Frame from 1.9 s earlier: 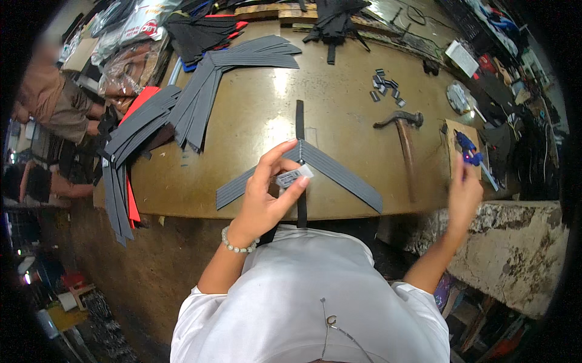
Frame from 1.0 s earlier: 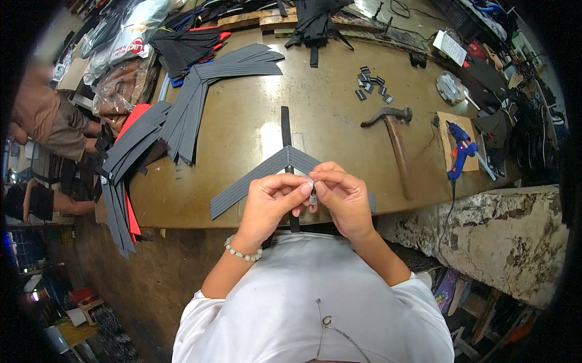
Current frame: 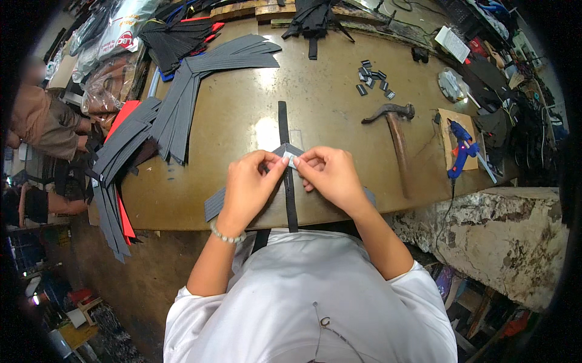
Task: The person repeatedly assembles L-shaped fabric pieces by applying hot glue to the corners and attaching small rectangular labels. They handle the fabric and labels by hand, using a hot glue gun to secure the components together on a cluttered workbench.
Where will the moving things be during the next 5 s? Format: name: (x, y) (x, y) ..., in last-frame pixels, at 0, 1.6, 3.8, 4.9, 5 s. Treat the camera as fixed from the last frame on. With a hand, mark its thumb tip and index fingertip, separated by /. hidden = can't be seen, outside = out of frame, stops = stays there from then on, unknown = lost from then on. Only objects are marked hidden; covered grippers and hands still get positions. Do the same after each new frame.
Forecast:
narrow black strap: (284, 132) (290, 145) (286, 105) stops
wooden-handled hammer: (397, 134) (397, 134) (397, 134) (321, 154) (392, 129)
left hand: (285, 161)/(276, 162) (287, 161)/(273, 156) (287, 161)/(285, 145) (269, 161)/(261, 152) (293, 162)/(270, 155)
right hand: (295, 162)/(299, 167) (291, 128)/(283, 124) unknown

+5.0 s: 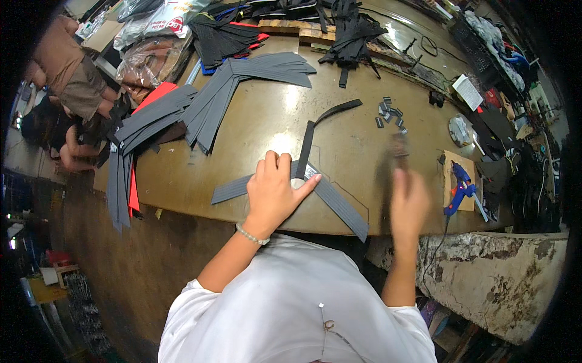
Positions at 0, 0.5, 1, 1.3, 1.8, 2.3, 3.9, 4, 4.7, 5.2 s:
small grey printed label: (311, 172) (310, 173) (284, 81) hidden hidden hidden hidden hidden hidden hidden
grey V-shaped fabric piece: (301, 172) (301, 170) (272, 70) (115, 110) hidden hidden hidden hidden hidden hidden
narrow black strap: (313, 124) (314, 124) (293, 60) hidden hidden hidden hidden hidden hidden hidden
wooden-handled hammer: (400, 162) (425, 171) (425, 174) (421, 172) (427, 169) (424, 171) stops
left hand: (308, 174)/(288, 163) (277, 179)/(271, 162) (227, 87)/(231, 71) (99, 136)/(96, 130) (92, 108)/(93, 100) unknown
right hand: (397, 176)/(404, 176) (419, 178)/(431, 179) (421, 177)/(431, 178) (417, 179)/(425, 181) (429, 180)/(436, 178) (406, 190)/(418, 181) (416, 193)/(421, 184) (417, 191)/(423, 183) (378, 336)/(351, 329) (371, 188)/(370, 187)

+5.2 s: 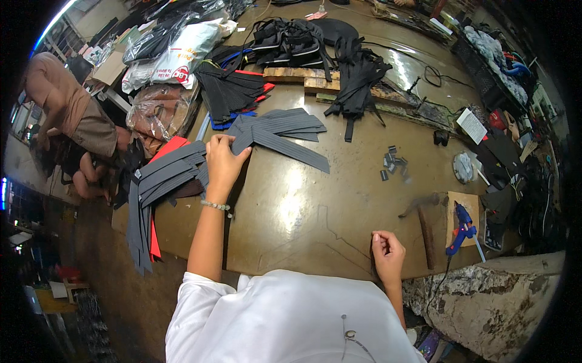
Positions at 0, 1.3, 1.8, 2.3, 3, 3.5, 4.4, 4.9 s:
stack of grey V-shaped fabric pieces: (247, 132) (283, 179) stops
thin bunch of grey V-shaped fabric pieces: hidden (245, 129) (243, 126) (242, 113) (278, 143) hidden hidden hidden
left hand: (247, 149)/(229, 139) (287, 183)/(272, 169) (247, 137)/(232, 131) (238, 121)/(226, 112) (276, 160)/(260, 137) (255, 147)/(238, 134) (278, 163)/(272, 163) (255, 129)/(247, 123)
right hand: (375, 236)/(375, 234) (376, 236)/(376, 234) (376, 235)/(376, 234) (376, 235)/(376, 233) (376, 236)/(376, 233) (377, 236)/(375, 234) (379, 198)/(373, 198) (375, 179)/(370, 182)

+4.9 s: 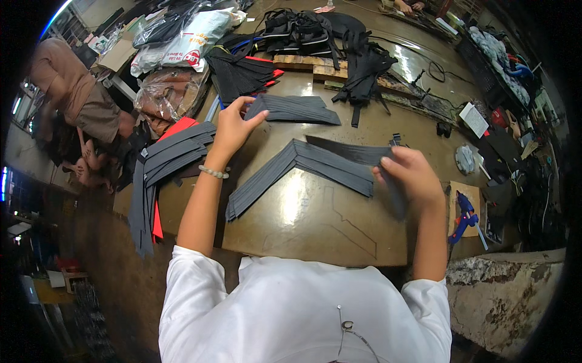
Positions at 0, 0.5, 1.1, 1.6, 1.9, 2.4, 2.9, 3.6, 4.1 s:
stack of grey V-shaped fabric pieces: (295, 155) (295, 155) (295, 155) (295, 155) (295, 155) (309, 155) (312, 133) (293, 156) (290, 167)
small bunch of grey V-shaped fabric pieces: (259, 107) (250, 108) (215, 60) (228, 97) (264, 97) hidden hidden hidden hidden
left hand: (265, 111)/(257, 105) (252, 96)/(244, 98) (215, 64)/(219, 62) (242, 105)/(242, 101) (266, 104)/(262, 83) (303, 173)/(290, 152) (298, 147)/(281, 127) (288, 173)/(275, 158) (290, 178)/(279, 165)
right hand: (382, 161)/(376, 164) (336, 135)/(327, 100) (270, 114)/(274, 107) (265, 96)/(255, 95) (315, 119)/(295, 107) (338, 158)/(339, 145) (318, 151)/(333, 129) (309, 168)/(313, 150) (301, 179)/(301, 161)

